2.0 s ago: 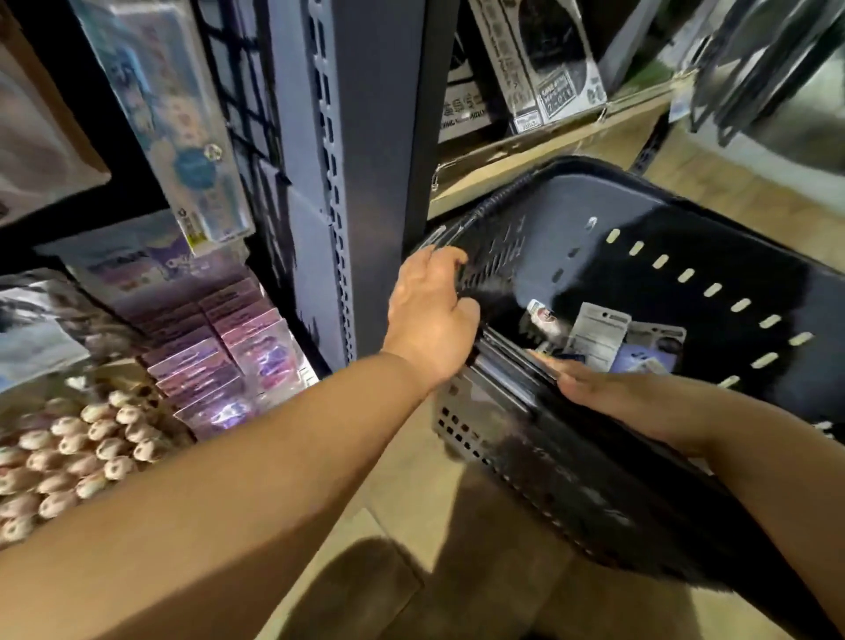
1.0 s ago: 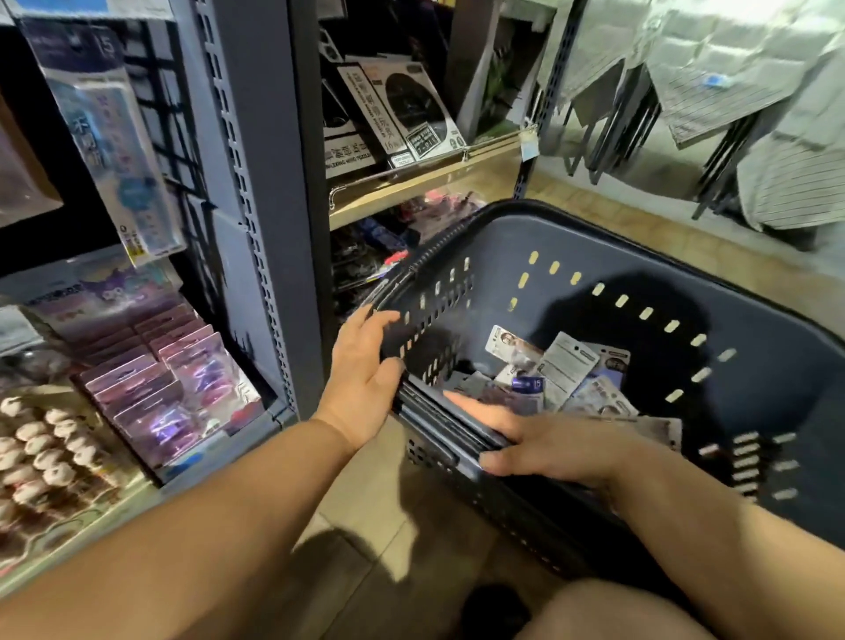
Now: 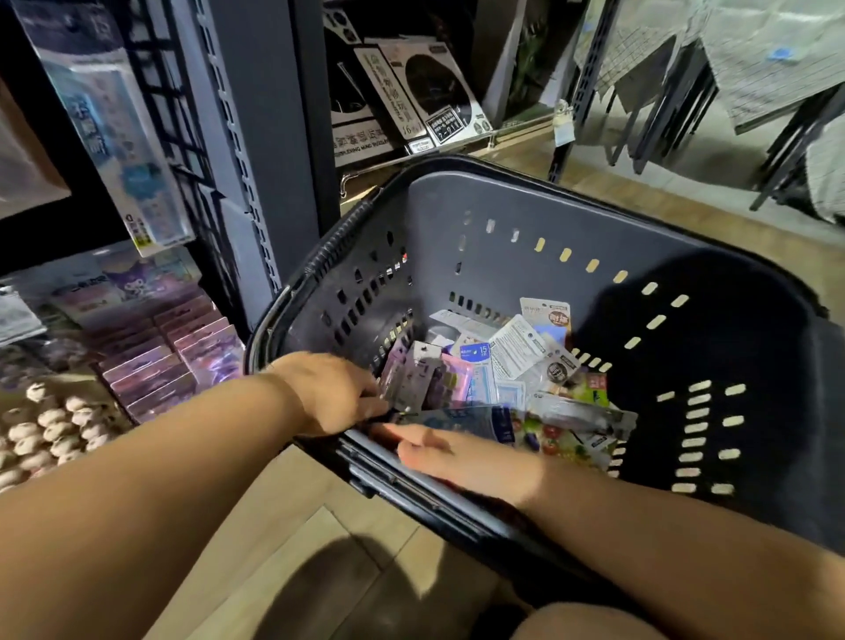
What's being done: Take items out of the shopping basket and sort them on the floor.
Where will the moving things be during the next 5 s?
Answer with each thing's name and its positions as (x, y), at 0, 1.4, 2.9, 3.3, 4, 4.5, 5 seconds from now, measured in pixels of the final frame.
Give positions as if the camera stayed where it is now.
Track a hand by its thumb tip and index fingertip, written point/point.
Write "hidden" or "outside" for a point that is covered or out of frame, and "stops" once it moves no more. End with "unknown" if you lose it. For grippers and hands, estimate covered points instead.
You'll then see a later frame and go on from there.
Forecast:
black plastic shopping basket: (554, 363) (521, 353) (521, 361) (530, 351) (194, 477) stops
white and brown correction tape pack: hidden (530, 404) (492, 378) (485, 315) (220, 282) outside outside
white and brown correction tape pack: (518, 347) (501, 360) (503, 340) (526, 284) (261, 240) outside outside
white and brown correction tape pack: hidden hidden hidden (565, 355) (345, 351) (170, 393) (84, 535)
blue ruler pack: (478, 372) (478, 372) (440, 325) (426, 229) (114, 119) outside outside
fruit eraser pack with blue back: hidden hidden (534, 421) (514, 400) (268, 400) (75, 461) outside
left hand: (387, 401)/(377, 404) (404, 385)/(384, 388) (404, 392)/(385, 395) (436, 354)/(396, 335) (263, 303)/(274, 280) (61, 349)/(97, 327) outside
right hand: (385, 446)/(371, 434) (537, 354)/(534, 335) (509, 381)/(520, 339) (502, 339)/(528, 283) (292, 329)/(315, 250) (97, 373)/(139, 279) (27, 490)/(38, 419)

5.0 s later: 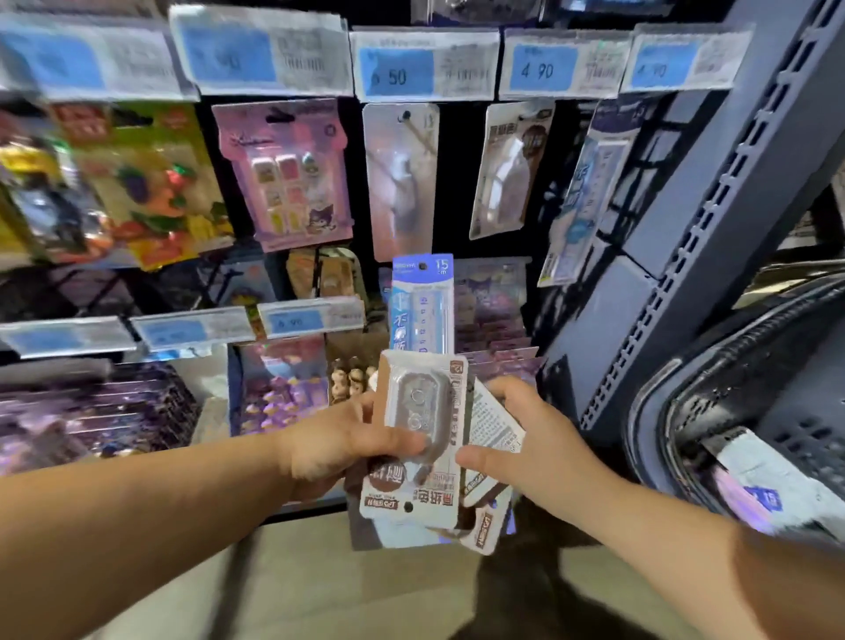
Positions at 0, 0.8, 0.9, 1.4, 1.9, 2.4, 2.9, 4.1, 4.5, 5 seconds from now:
white and brown correction tape pack: (417, 435) (317, 573) (321, 572) (347, 566) (415, 608) (465, 617) outside stops
white and brown correction tape pack: (490, 435) (307, 585) (298, 622) outside (272, 626) (292, 610) (295, 614) (333, 581) (390, 588) (428, 615)
white and brown correction tape pack: (483, 517) outside outside outside outside outside outside outside outside (351, 639)
blue ruler pack: (421, 317) (347, 458) (339, 464) (315, 517) (295, 552) (303, 552) (315, 554) (307, 587) (311, 583) (314, 585)
fruit eraser pack with blue back: (389, 533) outside outside outside outside outside outside outside (363, 589) (365, 587)
left hand: (427, 455)/(434, 430) (353, 566)/(374, 540) (341, 552)/(367, 538) (333, 569)/(343, 560) (312, 594)/(315, 593) (323, 587)/(325, 590) (333, 592)/(341, 588) (314, 627)/(337, 586) stops
right hand: (454, 455)/(472, 404) (365, 556)/(386, 496) (367, 555)/(390, 500) (381, 552)/(398, 520) (454, 582)/(456, 570) (499, 625)/(503, 631) (375, 595)/(388, 585) (407, 582)/(406, 542) (442, 558)/(450, 550) (480, 559)/(485, 558)

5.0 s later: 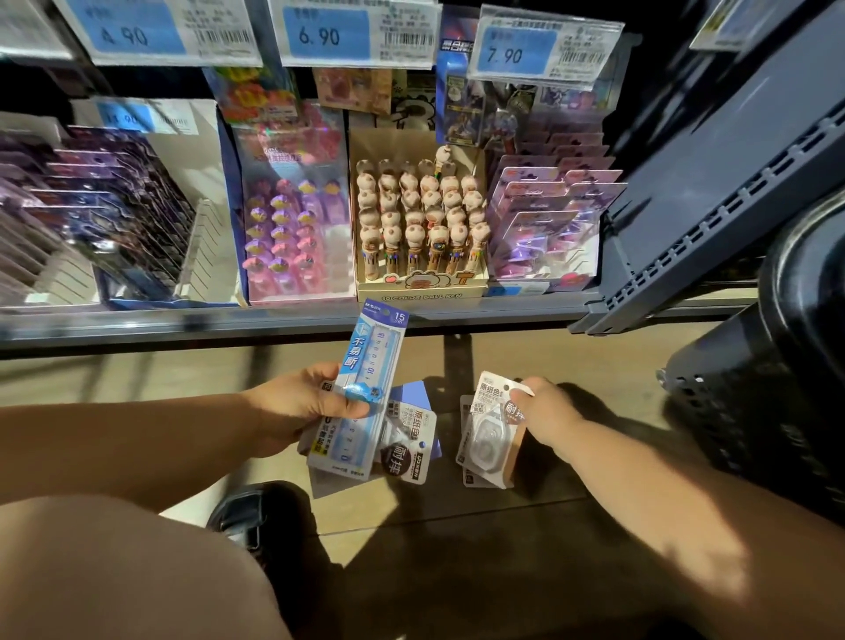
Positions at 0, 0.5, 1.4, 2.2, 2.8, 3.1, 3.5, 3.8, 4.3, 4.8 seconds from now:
white and brown correction tape pack: (492, 429) (455, 414) stops
white and brown correction tape pack: (403, 441) (391, 430) (417, 424) (415, 392) (510, 421) (512, 423) (468, 400) stops
blue ruler pack: (359, 389) (352, 386) (368, 390) (362, 381) (351, 384) (353, 389) (361, 386) (360, 385) (366, 377) (382, 370)
fruit eraser pack with blue back: (409, 397) (394, 385) (415, 381) (391, 453) (402, 404) (407, 402) (412, 394) (406, 393) (411, 380) (406, 370)
left hand: (365, 429)/(378, 391) (360, 424)/(376, 387) (377, 424)/(392, 384) (372, 421)/(387, 382) (359, 416)/(371, 377) (357, 416)/(370, 384) (371, 417)/(380, 382) (375, 412)/(379, 376) (376, 398)/(375, 377) (389, 388)/(383, 376)
right hand: (517, 386)/(517, 386) (447, 396)/(449, 410) (432, 425)/(453, 410) (446, 402)/(454, 368) (535, 388)/(527, 368) (535, 397)/(525, 373) (455, 388)/(453, 378) (434, 385)/(431, 380) (448, 346)/(430, 343) (434, 340)/(391, 348)

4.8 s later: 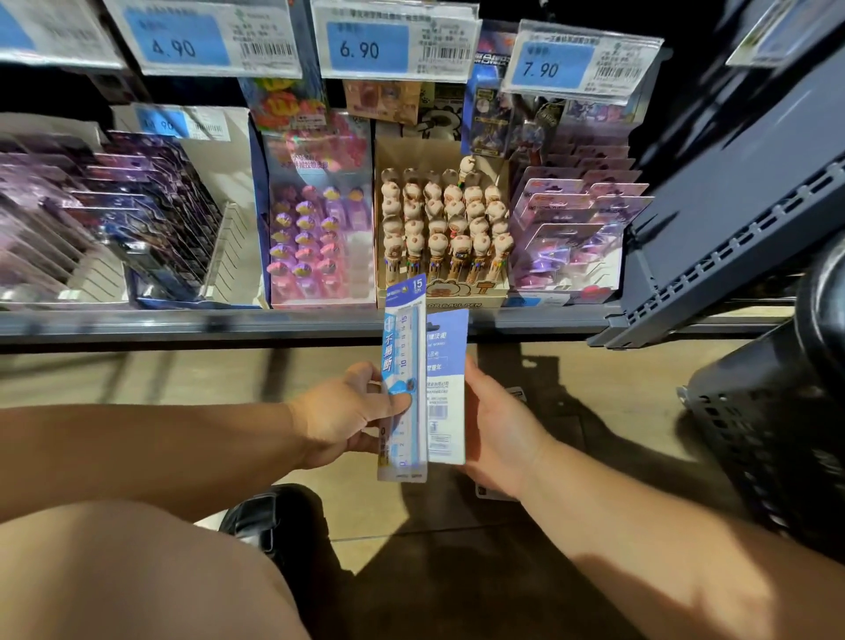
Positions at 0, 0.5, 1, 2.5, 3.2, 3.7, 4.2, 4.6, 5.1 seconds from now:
black plastic shopping basket: (782, 402) (782, 402) (782, 402) (782, 402) (782, 402) (782, 402) (782, 402) outside outside
blue ruler pack: (403, 379) (392, 396) (352, 382) (314, 408) (311, 437) (298, 468) (298, 468) hidden hidden
fruit eraser pack with blue back: (445, 385) (427, 410) (410, 400) (376, 445) stops
left hand: (409, 398)/(402, 385) (412, 414)/(399, 382) (375, 424)/(366, 385) (320, 426)/(326, 416) (301, 450)/(299, 450) (321, 402)/(315, 406) (728, 231)/(662, 256) outside outside
right hand: (456, 351)/(412, 358) (420, 391)/(411, 384) (403, 393)/(412, 347) (328, 465)/(332, 455) (341, 477)/(335, 448) (395, 410)/(389, 410) outside outside outside

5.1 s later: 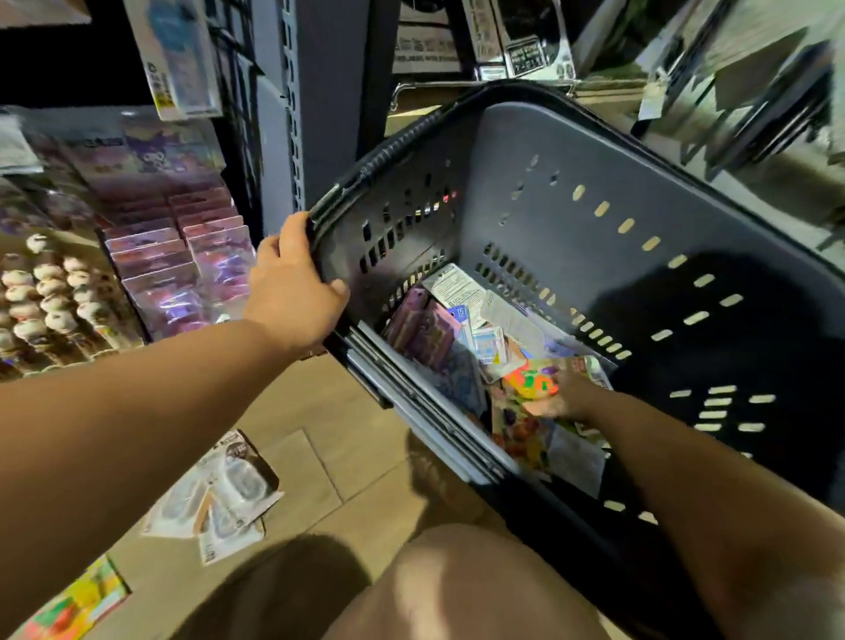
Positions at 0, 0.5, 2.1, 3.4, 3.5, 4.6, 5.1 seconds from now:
black plastic shopping basket: (594, 330) (589, 328) (574, 308) (536, 301) stops
bunch of fruit eraser and correction tape packs: (535, 381) (552, 384) (566, 375) (482, 338) (487, 337) (466, 359) (455, 366)
left hand: (340, 277)/(311, 210) (334, 293)/(304, 228) (340, 306)/(303, 240) stops
right hand: (525, 409)/(548, 387) (499, 408)/(527, 411) (575, 397)/(588, 373) (466, 353)/(510, 299) (468, 353)/(518, 310) (480, 377)/(498, 316) (471, 377)/(471, 317)

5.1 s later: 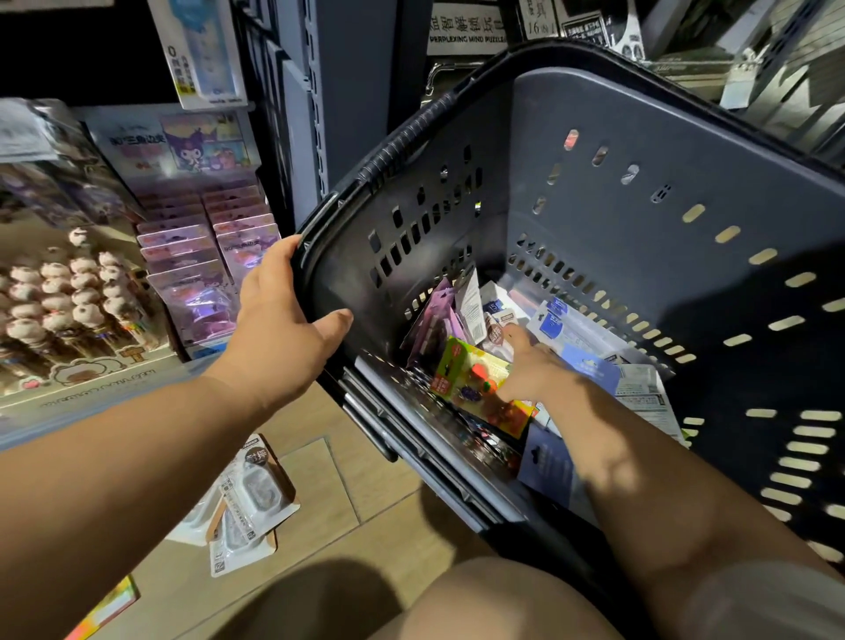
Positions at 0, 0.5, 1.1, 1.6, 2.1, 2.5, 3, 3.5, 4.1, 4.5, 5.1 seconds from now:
black plastic shopping basket: (581, 317) (579, 319) (571, 339) (590, 341) (623, 348) (643, 357) (638, 360) (649, 357) (720, 352) stops
bunch of fruit eraser and correction tape packs: (486, 383) (486, 385) (490, 376) (538, 334) (570, 267) (588, 240) (578, 231) (559, 275) (454, 218) (10, 138) outside
left hand: (349, 308)/(308, 233) (353, 308)/(308, 235) (343, 322)/(297, 249) (337, 325)/(285, 260) (340, 325)/(287, 253) (336, 329)/(289, 251) (335, 330)/(285, 252) (334, 331)/(286, 256) (334, 196)/(344, 197) outside/(116, 195) outside
right hand: (504, 396)/(507, 328) (509, 398)/(516, 342) (497, 417)/(522, 350) (503, 365)/(566, 320) (542, 300)/(616, 255) (549, 277)/(635, 231) (535, 270)/(619, 225) (530, 289)/(597, 254) (454, 227)/(502, 166) outside/(115, 41) outside

